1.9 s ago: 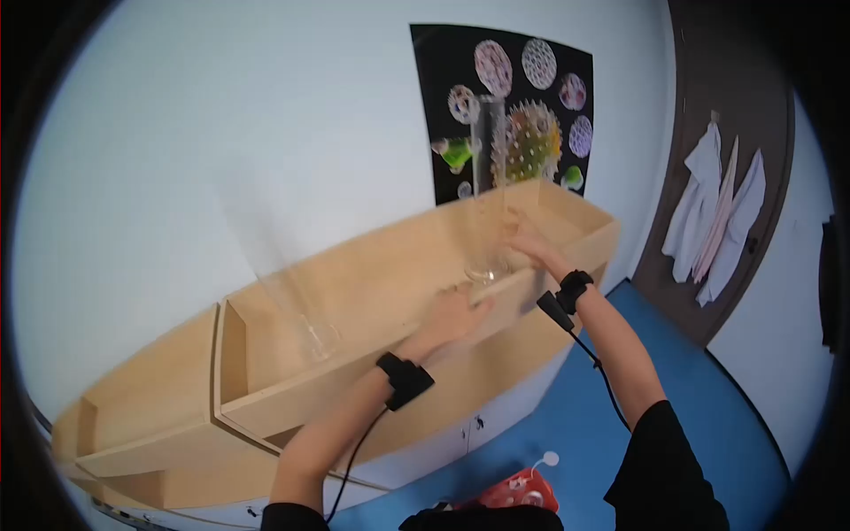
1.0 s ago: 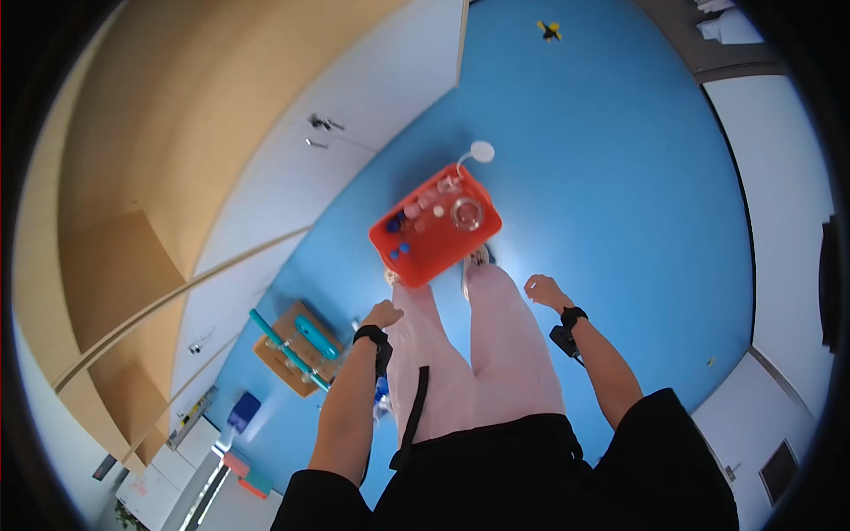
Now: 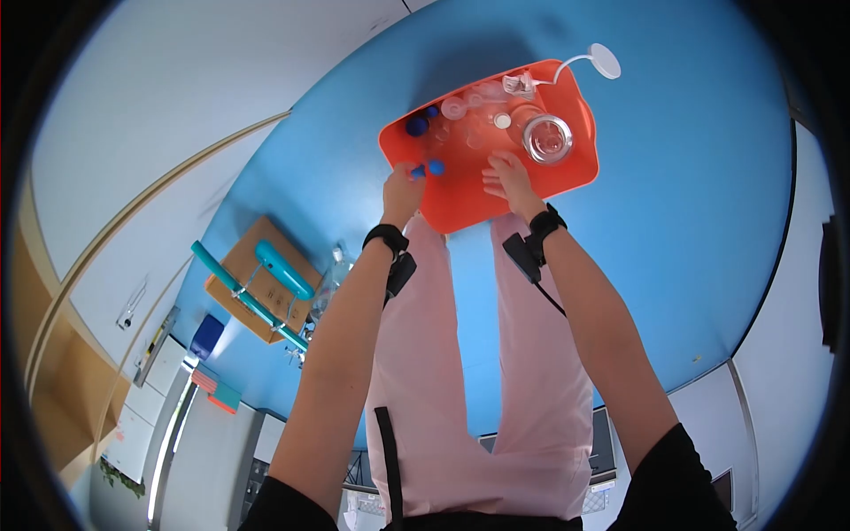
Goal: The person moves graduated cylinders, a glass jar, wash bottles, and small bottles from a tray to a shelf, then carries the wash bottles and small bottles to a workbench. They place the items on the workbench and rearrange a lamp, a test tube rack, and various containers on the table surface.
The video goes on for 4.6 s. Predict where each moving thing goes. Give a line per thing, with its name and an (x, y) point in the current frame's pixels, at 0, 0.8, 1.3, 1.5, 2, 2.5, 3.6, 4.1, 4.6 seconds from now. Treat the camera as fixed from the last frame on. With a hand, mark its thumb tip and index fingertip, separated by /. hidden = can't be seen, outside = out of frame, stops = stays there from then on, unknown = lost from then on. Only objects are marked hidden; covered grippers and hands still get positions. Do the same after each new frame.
short glass graduated cylinder: (442, 133) (452, 140) (462, 191) (444, 318) outside outside outside (280, 517) (220, 494)
tall glass graduated cylinder: (474, 141) (483, 157) (532, 206) (569, 249) (598, 434) (375, 527) (288, 502) (254, 496) (209, 476)
left hand: (422, 176)/(410, 168) (451, 146)/(452, 137) (464, 227)/(464, 200) (445, 356)/(429, 325) outside outside outside/(325, 530) (277, 516)/(274, 514) (216, 495)/(212, 491)
right hand: (490, 157)/(492, 153) (486, 159)/(482, 153) (551, 235)/(543, 244) (595, 344)/(579, 306) outside outside (284, 518)/(275, 516) (252, 510)/(244, 505) (203, 492)/(194, 483)

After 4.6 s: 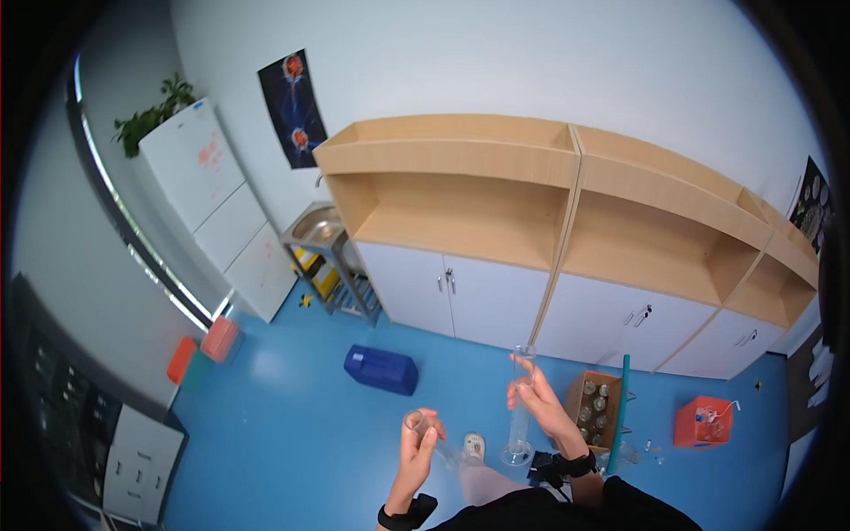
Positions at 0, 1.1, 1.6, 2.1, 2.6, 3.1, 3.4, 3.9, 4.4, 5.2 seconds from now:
short glass graduated cylinder: (433, 441) (459, 77) (510, 91) (514, 97) (510, 105) (504, 107) stops
tall glass graduated cylinder: (521, 405) (498, 108) (541, 96) (538, 100) (541, 108) stops
left hand: (434, 426)/(431, 412) (481, 81)/(488, 83) (525, 99)/(526, 102) (527, 117)/(529, 118) (517, 144)/(516, 141) (509, 146)/(513, 145) (508, 153)/(512, 152) stops
right hand: (519, 384)/(514, 360) (526, 96)/(515, 102) (551, 89)/(549, 92) (545, 103)/(545, 106) (544, 125)/(544, 126) stops

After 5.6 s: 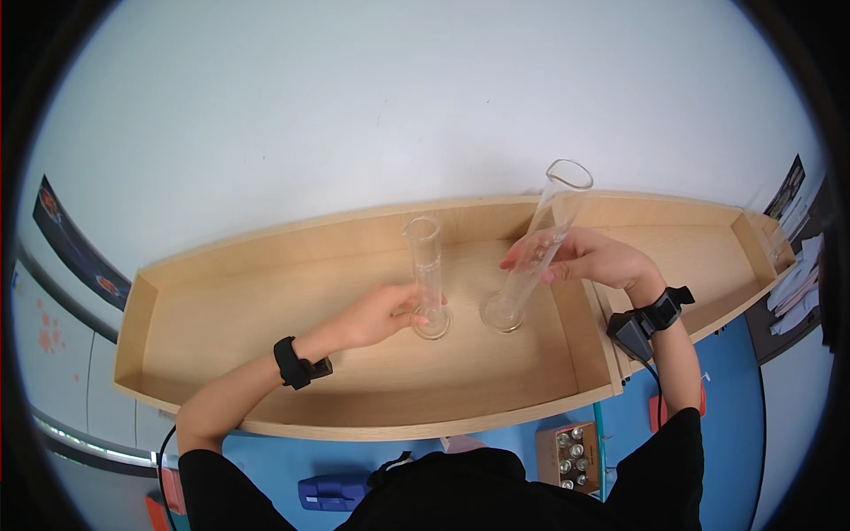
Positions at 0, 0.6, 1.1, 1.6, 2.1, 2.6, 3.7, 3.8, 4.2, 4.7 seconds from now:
left hand: (427, 319)/(441, 299) (413, 314)/(430, 278) (307, 448)/(304, 393) (376, 490)/(394, 462) outside outside unknown
right hand: (544, 280)/(515, 261) (552, 280)/(517, 240) (686, 353)/(679, 332) outside outside unknown

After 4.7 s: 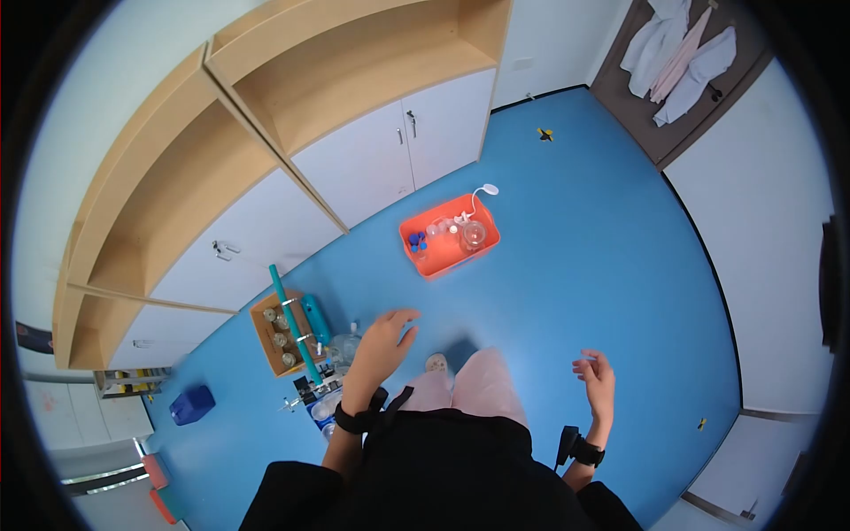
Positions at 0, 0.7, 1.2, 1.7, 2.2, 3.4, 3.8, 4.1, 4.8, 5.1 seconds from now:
wide plastic wash bottle: (432, 230) (432, 230) (432, 230) (432, 230) hidden (482, 158) (523, 180) (570, 281) outside outside
wide plastic wash bottle: (442, 224) (442, 224) (442, 224) (442, 224) hidden (486, 141) (516, 155) (558, 243) (496, 512) outside
slim plastic wash bottle: hidden (449, 226) (449, 226) (449, 226) hidden (509, 188) (517, 193) (536, 264) (521, 461) (433, 520)
left hand: (414, 329)/(416, 316) (469, 266)/(467, 264) (441, 252)/(432, 247) (438, 236)/(434, 227) (440, 237)/(442, 232) (469, 166)/(469, 159) (497, 177)/(496, 172) (539, 282)/(536, 273) outside outside
right hand: (583, 361)/(581, 354) (531, 249)/(528, 249) (476, 223)/(475, 225) (451, 224)/(442, 222) (447, 228)/(444, 226) (499, 164)/(496, 171) (490, 170)/(486, 179) (498, 250)/(493, 264) (467, 483)/(485, 493) outside

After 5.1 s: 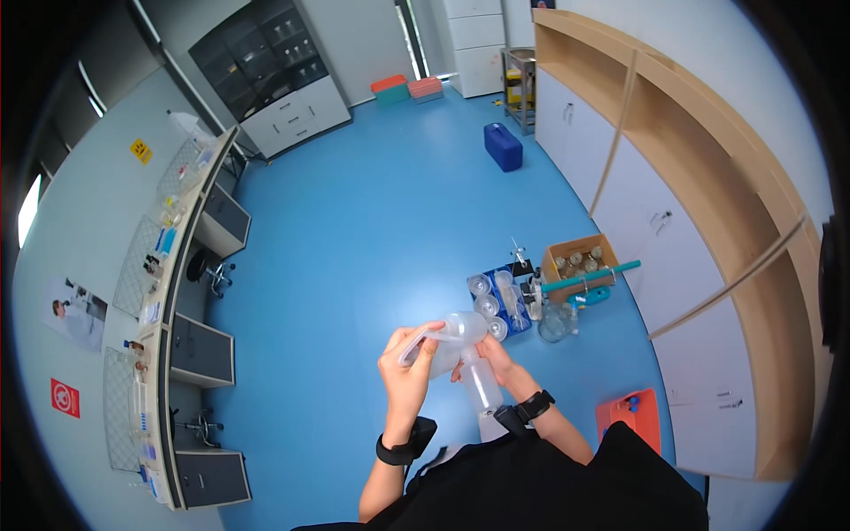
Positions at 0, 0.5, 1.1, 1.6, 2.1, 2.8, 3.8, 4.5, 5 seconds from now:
wide plastic wash bottle: (436, 356) (368, 236) (385, 148) (446, 91) (486, 70) (554, 73) (570, 78) stops
wide plastic wash bottle: (464, 329) (391, 228) (398, 139) (461, 87) (498, 70) (574, 93) (580, 87) stops
slim plastic wash bottle: (481, 382) (416, 277) (433, 161) (472, 99) (502, 81) (569, 105) hidden (581, 96) (586, 98)
left hand: (436, 336)/(436, 323) (361, 215)/(364, 214) (389, 138)/(393, 135) (456, 86)/(461, 85) (497, 68)/(502, 69) (558, 66)/(563, 68) (576, 74)/(578, 77) (566, 81)/(572, 76) (567, 80)/(573, 76)
right hand: (475, 321)/(445, 340) (403, 236)/(390, 254) (426, 148)/(428, 142) (457, 95)/(467, 90) (491, 74)/(505, 76) (568, 94)/(580, 98) (574, 90)/(585, 92) (576, 92)/(591, 91) (590, 93)/(596, 93)

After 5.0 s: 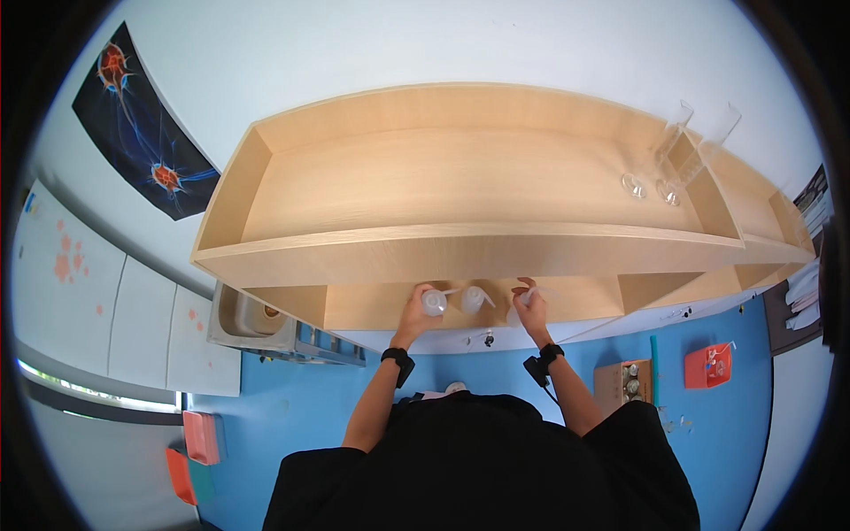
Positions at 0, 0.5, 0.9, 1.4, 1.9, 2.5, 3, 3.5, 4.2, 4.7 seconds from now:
wide plastic wash bottle: (433, 303) (456, 317) (480, 364) (590, 471) outside outside outside hidden hidden hidden
wide plastic wash bottle: (473, 300) (481, 311) (541, 368) outside outside outside outside hidden hidden hidden
slim plastic wash bottle: (518, 309) (488, 333) (530, 398) outside outside outside outside hidden hidden hidden
left hand: (441, 314)/(430, 285) (457, 334)/(460, 299) (478, 379)/(486, 351) (586, 483)/(609, 461) outside outside unknown
right hand: (517, 296)/(521, 279) (469, 316)/(475, 291) (526, 375)/(543, 364) (584, 526)/outside outside outside outside unknown

